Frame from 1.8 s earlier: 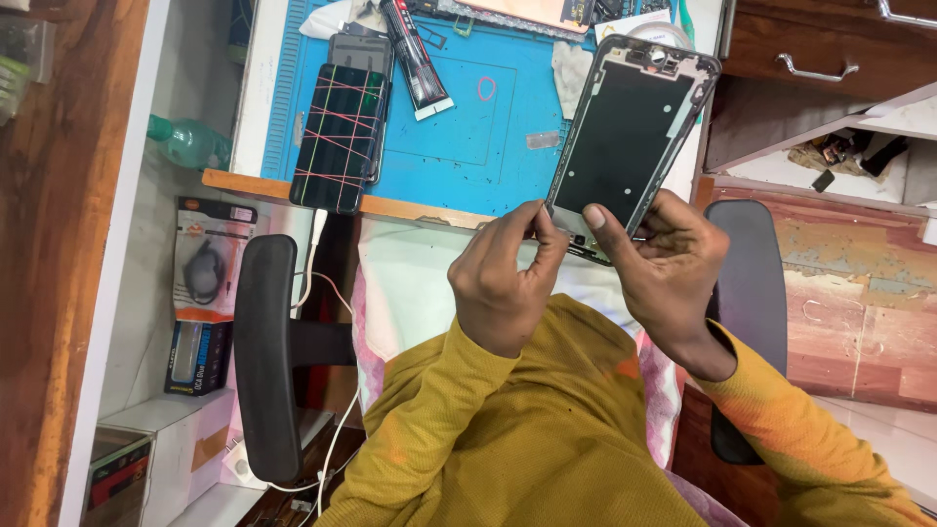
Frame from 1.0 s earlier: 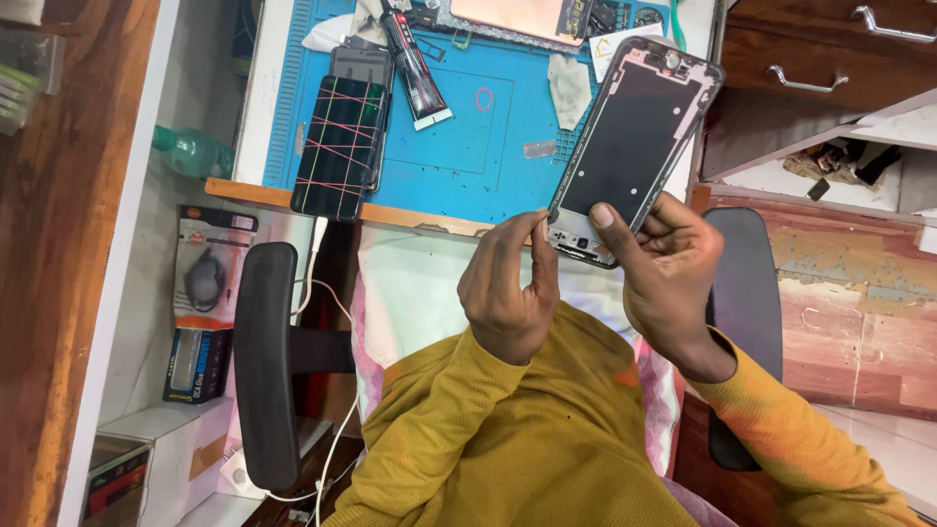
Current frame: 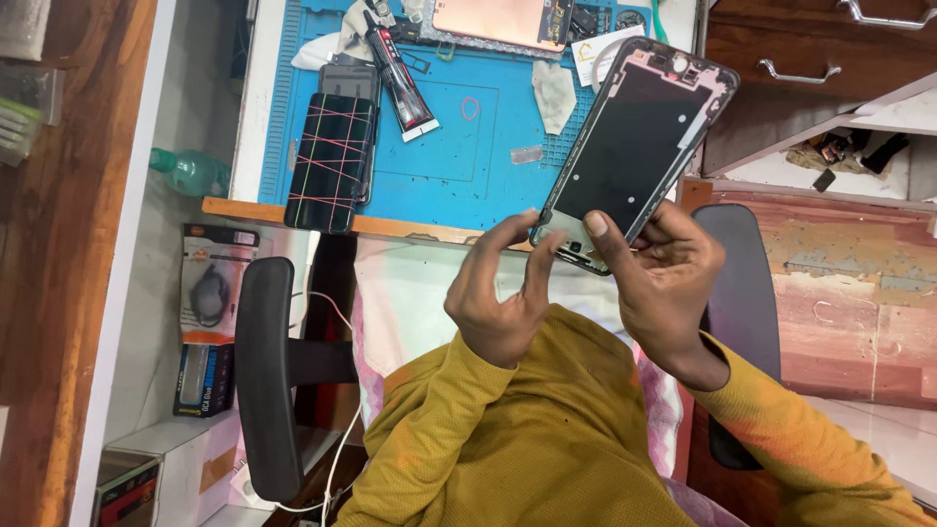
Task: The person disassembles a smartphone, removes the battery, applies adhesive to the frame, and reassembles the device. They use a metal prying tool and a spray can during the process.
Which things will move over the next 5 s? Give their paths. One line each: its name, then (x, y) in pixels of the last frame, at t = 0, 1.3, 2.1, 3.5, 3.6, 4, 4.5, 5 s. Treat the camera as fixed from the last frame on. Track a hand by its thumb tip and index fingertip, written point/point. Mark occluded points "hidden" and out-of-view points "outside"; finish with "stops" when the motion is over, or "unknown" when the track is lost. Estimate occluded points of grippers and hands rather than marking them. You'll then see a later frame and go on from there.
detached phone screen assembly with metal backing: (634, 154) (602, 162) (639, 130) (595, 153) (574, 160) (569, 172) (528, 198) (489, 222)
left hand: (551, 233)/(530, 213) (522, 238)/(516, 212) (555, 305)/(559, 278) (870, 318)/(920, 287) (846, 319)/(881, 286) (484, 168)/(483, 153) (484, 191)/(474, 226) (448, 210)/(444, 242)
right hand: (598, 219)/(600, 214) (580, 220)/(581, 216) (615, 188)/(616, 181) (591, 199)/(587, 178) (580, 207)/(575, 187) (578, 223)/(567, 203) (564, 247)/(550, 245) (575, 202)/(567, 181)

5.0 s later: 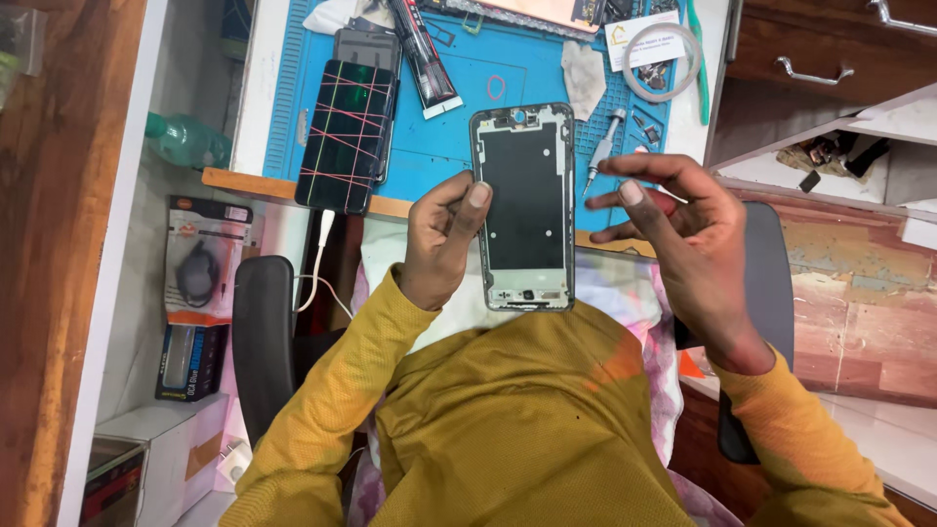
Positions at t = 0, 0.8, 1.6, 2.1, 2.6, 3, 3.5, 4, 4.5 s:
detached phone screen assembly with metal backing: (524, 206) (567, 201) (585, 115) (525, 85) (552, 113) (566, 106) (572, 104) stops
left hand: (484, 192)/(473, 225) (551, 219)/(535, 220) (581, 166)/(562, 173) (510, 103)/(503, 121) (502, 118)/(479, 100) (381, 122)/(303, 72) (383, 126)/(284, 60) (383, 130)/(288, 56) (295, 99)/(278, 83)
right hand: (625, 190)/(615, 167) (610, 146)/(614, 134) (597, 71)/(588, 65) outside/(820, 18) (584, 135)/(567, 142) (594, 123)/(579, 138) (599, 122)/(577, 134) (603, 118)/(580, 130) (603, 112)/(583, 127)

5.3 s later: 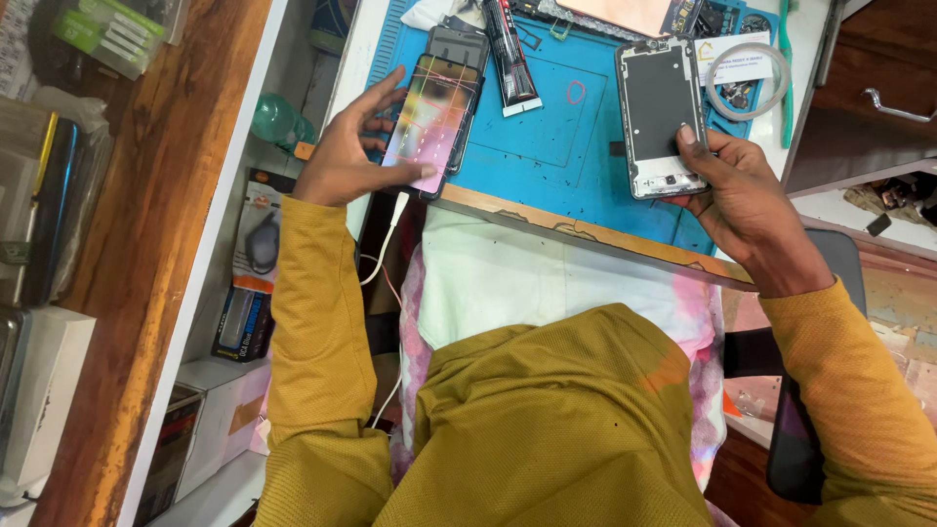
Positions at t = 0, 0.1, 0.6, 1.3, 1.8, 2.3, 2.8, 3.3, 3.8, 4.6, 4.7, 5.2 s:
detached phone screen assembly with metal backing: (662, 119) (663, 119) (666, 119) (665, 120) (643, 124) (661, 121) (635, 146) (616, 163) (595, 179) stops
left hand: (428, 175)/(399, 70) (429, 173)/(397, 69) (420, 157)/(386, 67) (412, 126)/(387, 68) (589, 143)/(592, 106) (625, 117)/(615, 117) (601, 69)/(585, 98) (557, 174)/(556, 163) (592, 226)/(563, 174) (585, 211)/(566, 151) (579, 209)/(565, 154) (570, 222)/(566, 175)
right hand: (688, 129)/(662, 141) (688, 130)/(663, 142) (690, 131)/(663, 141) (689, 134)/(661, 141) (664, 153)/(643, 153) (673, 163)/(656, 168) (658, 182)/(637, 183) (630, 183)/(607, 192) (603, 201)/(618, 229) (683, 356)/(682, 340) (677, 353)/(682, 336) (682, 384)/(688, 382)

